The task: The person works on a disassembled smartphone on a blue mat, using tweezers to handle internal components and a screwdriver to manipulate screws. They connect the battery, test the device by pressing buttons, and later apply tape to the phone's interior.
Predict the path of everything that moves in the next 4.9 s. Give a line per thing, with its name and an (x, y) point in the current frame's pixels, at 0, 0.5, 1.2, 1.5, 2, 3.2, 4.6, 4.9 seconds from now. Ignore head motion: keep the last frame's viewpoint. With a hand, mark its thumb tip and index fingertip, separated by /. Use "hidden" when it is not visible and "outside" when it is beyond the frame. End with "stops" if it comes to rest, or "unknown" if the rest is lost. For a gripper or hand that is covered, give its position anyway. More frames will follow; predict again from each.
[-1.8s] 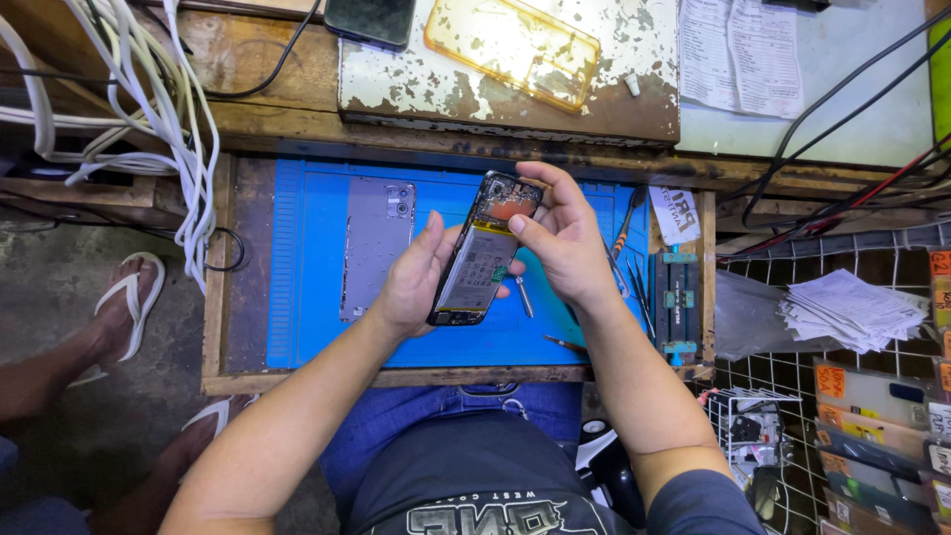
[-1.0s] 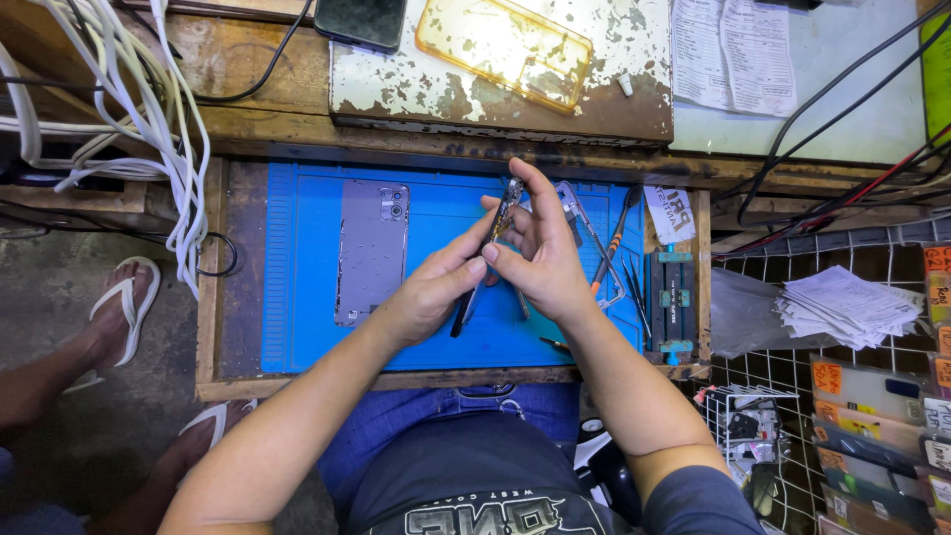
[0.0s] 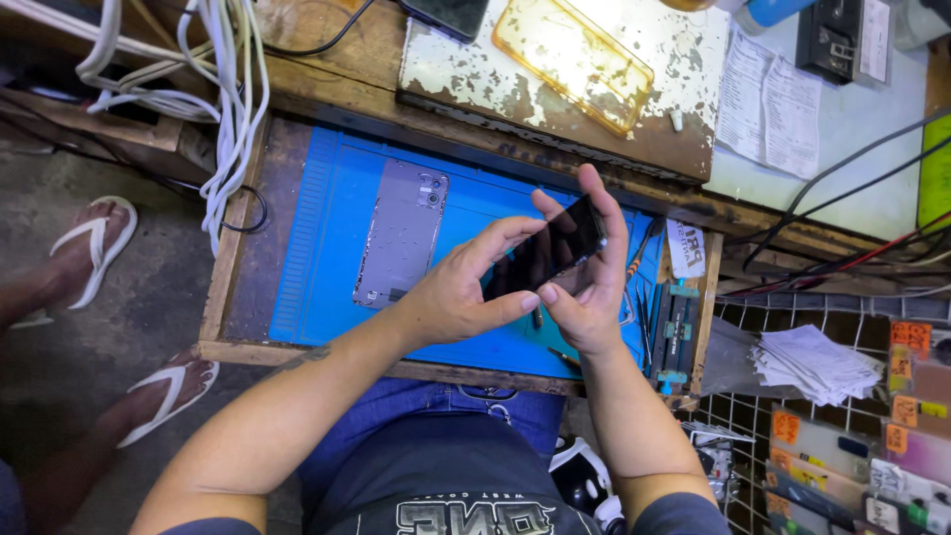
black Realme smartphone with its back cover removed: (541, 254) (539, 258) (543, 260) (542, 259) (543, 258) (543, 255) (506, 253) (511, 257)
left hand: (534, 301)/(539, 222) (534, 309)/(540, 236) (537, 312)/(543, 241) (537, 312)/(541, 241) (537, 313)/(541, 240) (535, 311)/(530, 231) (491, 233)/(540, 228) (496, 239)/(538, 238)
right hand: (545, 288)/(598, 184) (544, 294)/(602, 186) (546, 297)/(605, 188) (546, 297)/(606, 188) (546, 297)/(605, 189) (546, 298)/(602, 195) (559, 249)/(583, 192) (555, 251)/(575, 199)

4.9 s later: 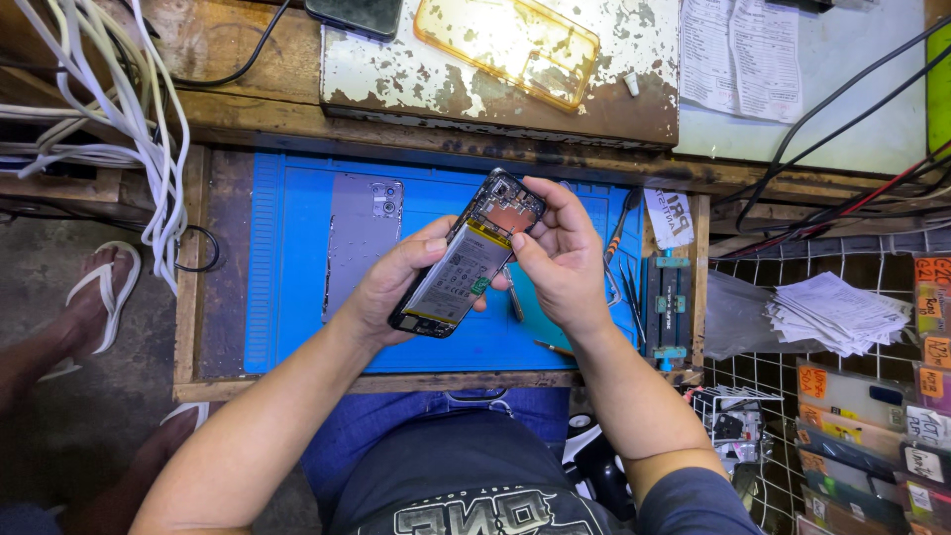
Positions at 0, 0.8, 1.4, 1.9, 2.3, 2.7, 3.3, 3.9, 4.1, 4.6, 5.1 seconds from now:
black Realme smartphone with its back cover removed: (468, 253) (464, 254) (472, 265) (451, 214) (458, 221) (453, 235) (471, 251) (476, 256) (473, 252) (457, 270) (457, 276)
left hand: (440, 239)/(493, 229) (436, 235)/(495, 220) (456, 253)/(490, 248) (475, 259)/(422, 188) (479, 260)/(441, 194) (427, 230)/(467, 194) (472, 271)/(484, 209) (478, 267)/(488, 223) (474, 261)/(479, 219) (459, 251)/(472, 217) (460, 257)/(483, 225)
right hand: (515, 239)/(529, 182) (513, 239)/(522, 180) (504, 240)/(519, 186) (502, 241)/(494, 210) (501, 242)/(494, 225) (511, 230)/(509, 214) (514, 228)/(522, 188) (514, 235)/(526, 196) (513, 242)/(520, 189) (486, 285)/(489, 212) (475, 297)/(485, 220)

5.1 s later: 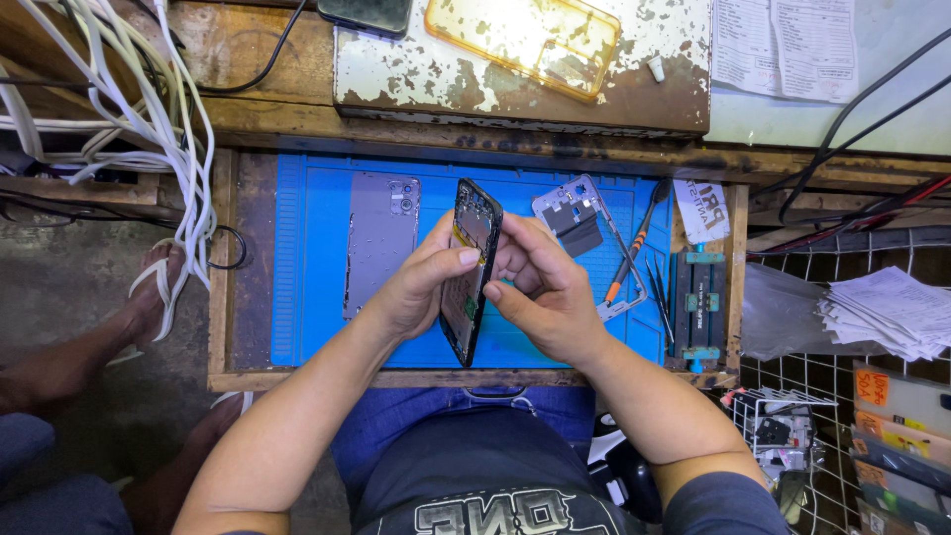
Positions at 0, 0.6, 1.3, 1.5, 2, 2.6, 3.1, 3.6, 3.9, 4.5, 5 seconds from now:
black Realme smartphone with its back cover removed: (470, 272) (469, 272) (468, 272) (467, 270) (480, 255) (486, 257) (482, 256) (484, 249) stops
left hand: (470, 252)/(498, 220) (469, 253)/(496, 218) (471, 251)/(497, 219) (470, 251)/(495, 217) (488, 251)/(482, 221) (490, 258)/(486, 225) (492, 252)/(490, 221) (496, 249)/(493, 211) (494, 250)/(489, 215) (486, 250)/(474, 210) (483, 247)/(471, 207)
right hand: (489, 293)/(497, 214) (489, 292)/(497, 217) (489, 294)/(498, 219) (489, 291)/(498, 216) (503, 258)/(500, 220) (514, 244)/(509, 212) (511, 242)/(503, 209) (510, 238)/(499, 203) stops

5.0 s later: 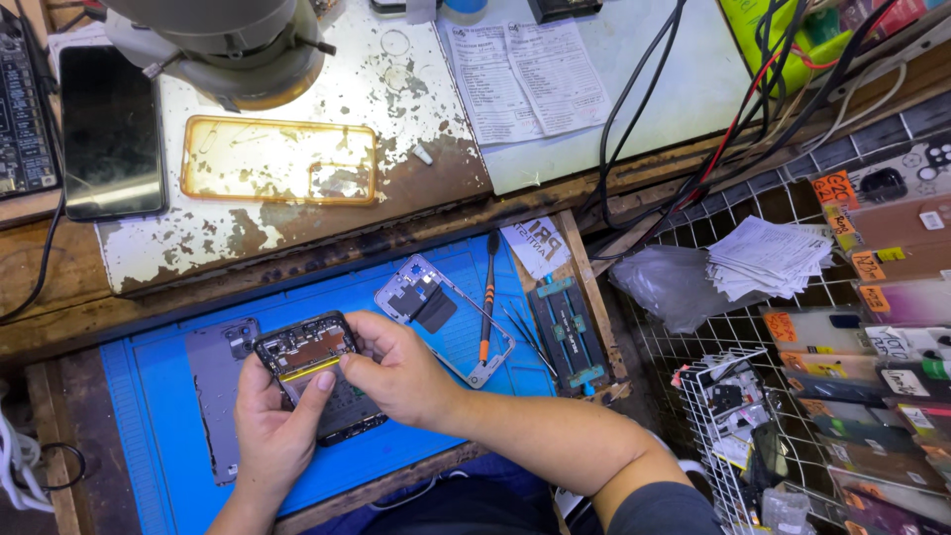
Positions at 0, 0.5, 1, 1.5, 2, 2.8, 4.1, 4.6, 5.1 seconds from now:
black Realme smartphone with its back cover removed: (322, 379) (322, 379) (323, 382) (314, 390) (296, 406) (311, 385) (296, 381) stops
left hand: (327, 377)/(302, 342) (328, 378)/(305, 343) (330, 379)/(307, 347) (311, 378)/(292, 343) (294, 382)/(292, 343) (310, 385)/(284, 334) (300, 381)/(274, 339) (304, 386)/(277, 341) (310, 387)/(286, 346)
right hand: (340, 359)/(319, 335) (344, 360)/(323, 335) (347, 357)/(325, 336) (343, 368)/(325, 333) (328, 402)/(298, 351) (348, 360)/(329, 325) (448, 295)/(454, 273) (356, 368)/(329, 338) (345, 378)/(305, 347)

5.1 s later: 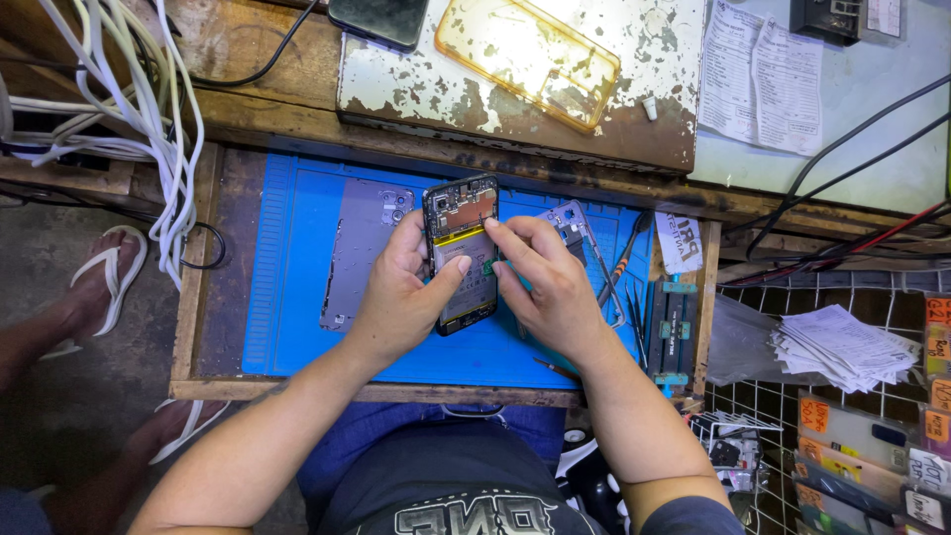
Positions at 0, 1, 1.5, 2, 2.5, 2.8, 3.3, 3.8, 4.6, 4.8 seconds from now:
black Realme smartphone with its back cover removed: (462, 254) (492, 246) (478, 240) (487, 237) stops
left hand: (468, 262)/(462, 215) (495, 308)/(485, 210) (497, 317)/(458, 198) stops
right hand: (497, 268)/(487, 223) (502, 290)/(498, 207) (494, 284)/(480, 209) (523, 252)/(501, 212) (519, 251)/(497, 212) (516, 251)/(511, 213) (515, 258)/(516, 249) (513, 258)/(517, 247) (520, 255)/(522, 245) (520, 253)/(522, 244)

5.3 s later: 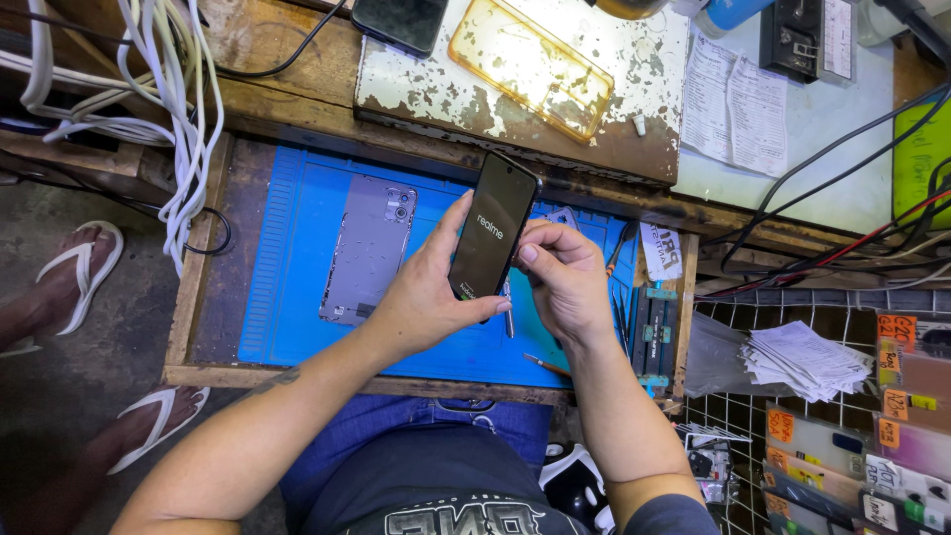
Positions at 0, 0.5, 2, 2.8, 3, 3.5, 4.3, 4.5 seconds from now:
left hand: (505, 306)/(465, 189) (506, 306)/(465, 189) (508, 313)/(484, 198) (509, 314)/(482, 199) (508, 308)/(472, 196) stops

